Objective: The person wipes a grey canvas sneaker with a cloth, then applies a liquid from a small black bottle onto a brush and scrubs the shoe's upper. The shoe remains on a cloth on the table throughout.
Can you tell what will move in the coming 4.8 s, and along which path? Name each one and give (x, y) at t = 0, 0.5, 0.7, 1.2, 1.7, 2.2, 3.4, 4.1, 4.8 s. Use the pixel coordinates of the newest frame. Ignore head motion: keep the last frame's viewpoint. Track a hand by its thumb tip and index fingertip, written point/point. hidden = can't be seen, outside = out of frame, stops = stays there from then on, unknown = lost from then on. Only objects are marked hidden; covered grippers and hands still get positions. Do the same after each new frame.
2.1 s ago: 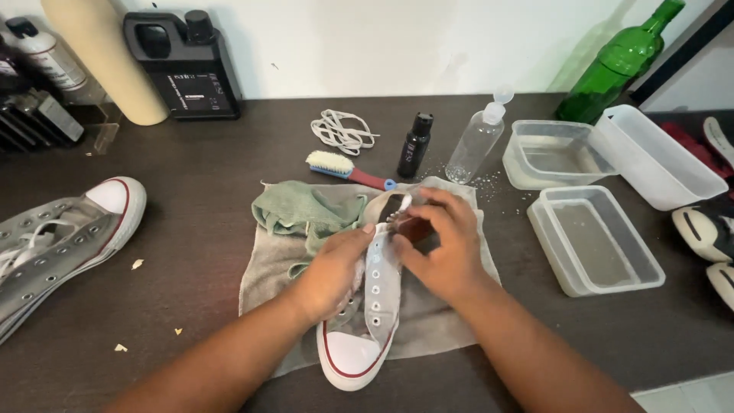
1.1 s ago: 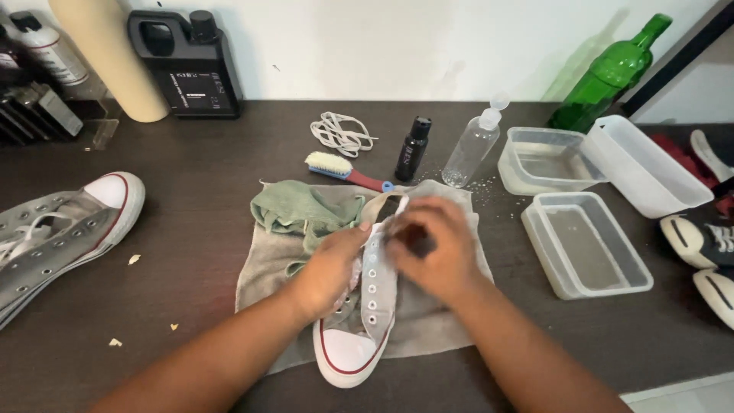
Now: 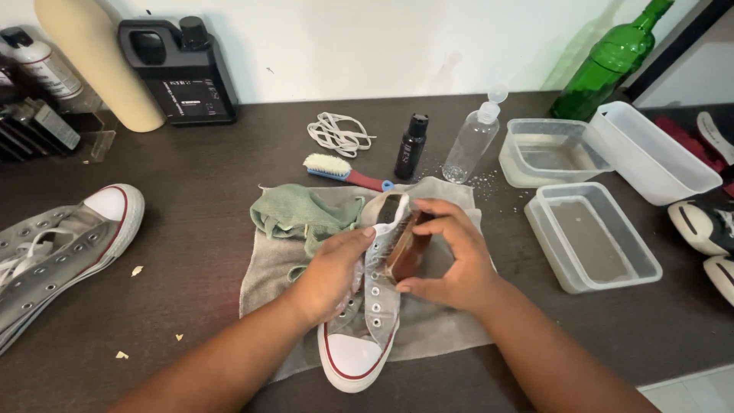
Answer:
brown wooden shoe brush: (404, 249) (403, 248) (396, 261) (397, 261) (399, 263) (411, 222) (404, 255) (413, 236) (410, 233)
left hand: (385, 220)/(403, 226) (378, 220)/(398, 225) (371, 227)/(402, 238) (372, 227)/(402, 233) (374, 226)/(404, 233) (376, 227)/(394, 229) (377, 231)/(403, 237) (390, 229)/(401, 227) (381, 232)/(405, 236)
right hand: (393, 285)/(416, 231) (391, 283)/(411, 226) (388, 298)/(403, 235) (390, 301)/(405, 234) (396, 306)/(397, 235) (395, 253)/(418, 198) (395, 296)/(401, 232) (398, 265)/(412, 215) (396, 263)/(413, 211)

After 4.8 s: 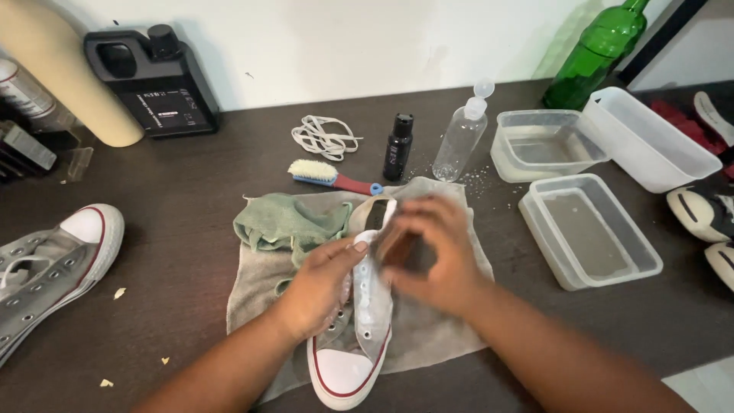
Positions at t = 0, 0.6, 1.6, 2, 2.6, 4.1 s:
brown wooden shoe brush: (396, 243) (408, 235) (387, 282) (392, 258) (387, 275) (386, 273)
left hand: (365, 244)/(392, 246) (367, 248)/(389, 251) (375, 240)/(391, 234) (374, 240)/(390, 235) (380, 239)/(395, 232) (371, 240)/(391, 240)
right hand: (383, 276)/(398, 221) (391, 255)/(402, 214) (376, 327)/(377, 266) (377, 294)/(385, 238) (368, 314)/(376, 254) (369, 314)/(375, 254)

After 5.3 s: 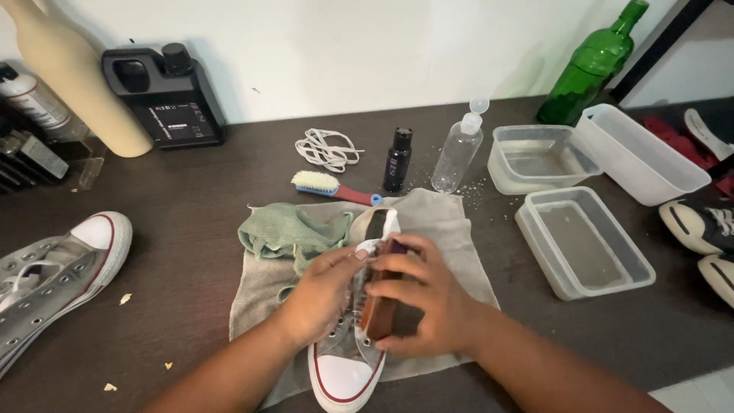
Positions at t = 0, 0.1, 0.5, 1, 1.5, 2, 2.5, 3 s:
brown wooden shoe brush: (381, 293) (395, 263) (402, 245) (383, 282) (379, 299) (391, 259) (376, 327) (387, 267)
left hand: (364, 252)/(386, 265) (367, 255)/(384, 261) (375, 252)/(388, 248) (367, 255)/(382, 253) (373, 247)/(388, 246) (363, 253)/(380, 262) (362, 251)/(373, 267) (371, 247)/(386, 242)
right hand: (375, 349)/(371, 291) (381, 293)/(386, 244) (387, 269)/(402, 225) (365, 317)/(373, 261) (366, 337)/(366, 287) (380, 284)/(389, 237) (381, 386)/(357, 331) (373, 295)/(379, 244)

